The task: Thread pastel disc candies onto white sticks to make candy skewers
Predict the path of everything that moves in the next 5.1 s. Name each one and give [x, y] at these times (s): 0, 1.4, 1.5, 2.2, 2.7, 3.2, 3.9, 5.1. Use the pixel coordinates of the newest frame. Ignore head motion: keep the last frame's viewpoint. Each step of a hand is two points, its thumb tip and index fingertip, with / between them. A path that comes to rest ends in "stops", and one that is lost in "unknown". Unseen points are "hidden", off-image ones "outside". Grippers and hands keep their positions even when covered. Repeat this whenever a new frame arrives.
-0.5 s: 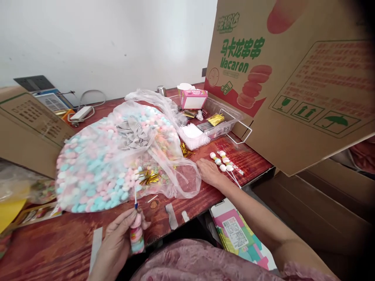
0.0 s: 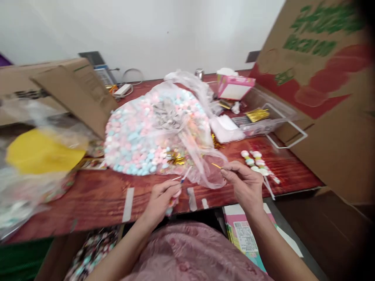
wrapped pastel candy skewer: [173, 201] [166, 192] [166, 192] [166, 191] [171, 199] [154, 226] [155, 214] [152, 190]
gold twist tie: [217, 166] [163, 187] [163, 187] [162, 185] [169, 188] [170, 212] hidden [157, 187]
left hand: [182, 186]/[178, 196] [166, 191]/[171, 198] [166, 192]/[172, 198] [167, 191]/[167, 202] [173, 198]/[171, 209] [169, 226]/[170, 223] [153, 223]/[147, 213] [155, 198]/[162, 181]
right hand: [221, 169]/[220, 172] [168, 190]/[177, 186] [167, 190]/[176, 184] [170, 190]/[177, 188] [173, 199]/[177, 199] [181, 220]/[168, 226] [165, 216]/[167, 221] [160, 186]/[161, 193]

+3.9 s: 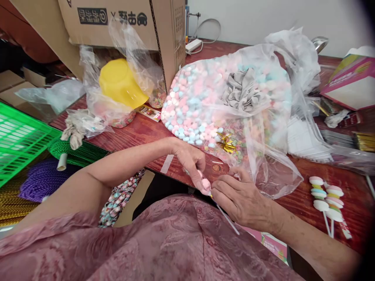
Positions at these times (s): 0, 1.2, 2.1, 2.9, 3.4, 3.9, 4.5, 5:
wrapped pastel candy skewer: [204, 184] [211, 162] [140, 195] hidden hidden hidden hidden hidden
gold twist tie: hidden [218, 162] [145, 197] hidden hidden hidden hidden hidden
clear printed candy wrapper: hidden hidden hidden hidden [153, 108] [137, 88] [185, 161] [188, 161]
left hand: [202, 191]/[197, 179] [215, 172]/[223, 159] [139, 193]/[141, 196] [148, 115]/[152, 117] [157, 108]/[151, 110] [141, 91]/[138, 96] [181, 156]/[180, 160] [186, 157]/[182, 161]
right hand: [216, 192]/[212, 197] [221, 162]/[219, 170] [183, 184]/[181, 183] [238, 186]/[234, 190] [239, 192]/[236, 195] [226, 195]/[225, 190] [283, 198]/[277, 196] [336, 228]/[313, 211]

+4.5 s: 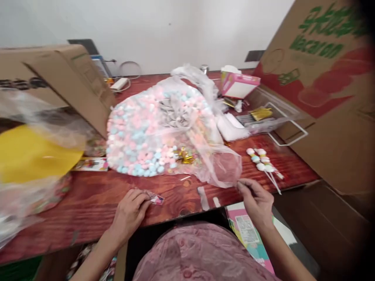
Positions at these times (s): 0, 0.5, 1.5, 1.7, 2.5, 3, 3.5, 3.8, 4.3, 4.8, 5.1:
pastel candy skewer on white stick: [255, 159] [258, 159] hidden hidden [198, 189] [199, 191] [195, 193] [193, 196] stops
clear printed candy wrapper: [156, 199] [159, 196] [174, 188] [176, 190] [177, 193] [179, 194] [180, 199] [176, 203] [176, 202] [177, 196] [183, 202]
left hand: [148, 198]/[150, 201] [154, 196]/[153, 201] [165, 194]/[166, 199] [167, 196]/[167, 200] [169, 197]/[170, 201] [172, 199]/[172, 201] [173, 201]/[175, 202] [182, 217]/[175, 190] [186, 203]/[178, 202] [184, 196]/[180, 201] [197, 203]/[189, 204]
right hand: [240, 184]/[237, 183] [278, 180]/[264, 176] unknown

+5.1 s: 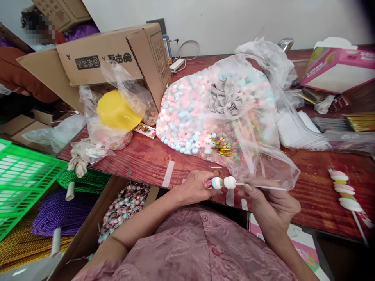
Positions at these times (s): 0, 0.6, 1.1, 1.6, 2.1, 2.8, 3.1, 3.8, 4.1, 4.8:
pastel candy skewer on white stick: [217, 183] [217, 184] [215, 183] [217, 179] [218, 175] [215, 180] [213, 181] [212, 184] [214, 179] [214, 167]
clear printed candy wrapper: [208, 184] [208, 186] [206, 181] [206, 181] [206, 177] [202, 179] [206, 185] [207, 186] [208, 181] [194, 160]
left hand: [222, 192]/[214, 188] [226, 201]/[219, 189] [214, 185]/[220, 172] [214, 199]/[213, 158] [204, 181]/[206, 177] [209, 185]/[203, 182] [212, 191]/[211, 187] [209, 189]/[211, 185] [215, 190]/[216, 185] [185, 164]/[195, 164]
right hand: [244, 184]/[246, 182] [243, 180]/[244, 182] [239, 186]/[240, 191] [240, 177]/[239, 178] [246, 175]/[247, 175] [244, 180]/[241, 182] [241, 180]/[236, 179] [237, 186]/[232, 186] [240, 180]/[236, 180] [246, 182]/[243, 178]

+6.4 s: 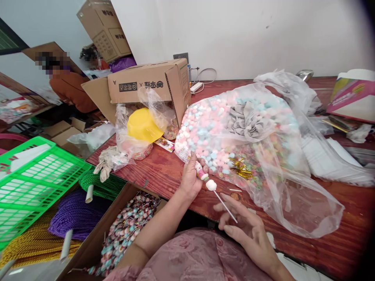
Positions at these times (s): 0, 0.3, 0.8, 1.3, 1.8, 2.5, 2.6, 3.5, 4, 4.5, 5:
pastel candy skewer on white stick: [203, 176] [205, 176] [207, 177] [204, 179] [204, 181] [208, 180] [207, 167] [226, 212] [242, 213] [238, 215] [231, 192]
clear printed candy wrapper: [199, 169] [201, 172] [204, 173] [201, 176] [204, 179] [209, 180] [208, 167] [228, 211] [242, 213] [238, 215] [232, 192]
left hand: [194, 149]/[200, 161] [196, 154]/[202, 166] [198, 160]/[208, 165] [194, 149]/[197, 163] [202, 157]/[205, 167] [217, 170]/[213, 175] [220, 174]/[218, 182] [237, 227]/[228, 238] [227, 217]/[227, 221] [221, 216]/[223, 220] [216, 198]/[212, 208]
right hand: [224, 218]/[220, 195] [226, 206]/[224, 207] [222, 202]/[223, 213] [229, 204]/[225, 209] [211, 208]/[213, 217] [216, 202]/[218, 216] [216, 201]/[219, 215] [231, 208]/[220, 207] [237, 221]/[227, 210] [234, 217]/[236, 223] [256, 171]/[248, 174]

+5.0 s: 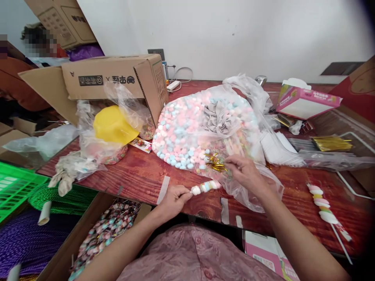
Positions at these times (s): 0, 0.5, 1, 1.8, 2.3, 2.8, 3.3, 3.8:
pastel candy skewer on white stick: [206, 187] [190, 169] [194, 164] [220, 139] [226, 151] [215, 164] [200, 163] [206, 168]
clear printed candy wrapper: [207, 187] [191, 167] [195, 163] [221, 137] [227, 149] [216, 162] [201, 161] [207, 167]
gold twist tie: hidden hidden hidden hidden [220, 168] [209, 180] [205, 183] [195, 179]
left hand: [193, 194]/[189, 204] [182, 182]/[180, 192] [186, 178]/[186, 187] [216, 152]/[216, 156] [219, 168]/[217, 172] [209, 179]/[207, 184] [197, 177]/[195, 184] [198, 184]/[194, 195]
right hand: [226, 165]/[220, 168] [225, 151]/[219, 150] [213, 156]/[213, 158] [219, 156]/[214, 157] [227, 169]/[221, 164] [212, 181]/[210, 181] [213, 186]/[210, 185] [200, 185]/[192, 182]

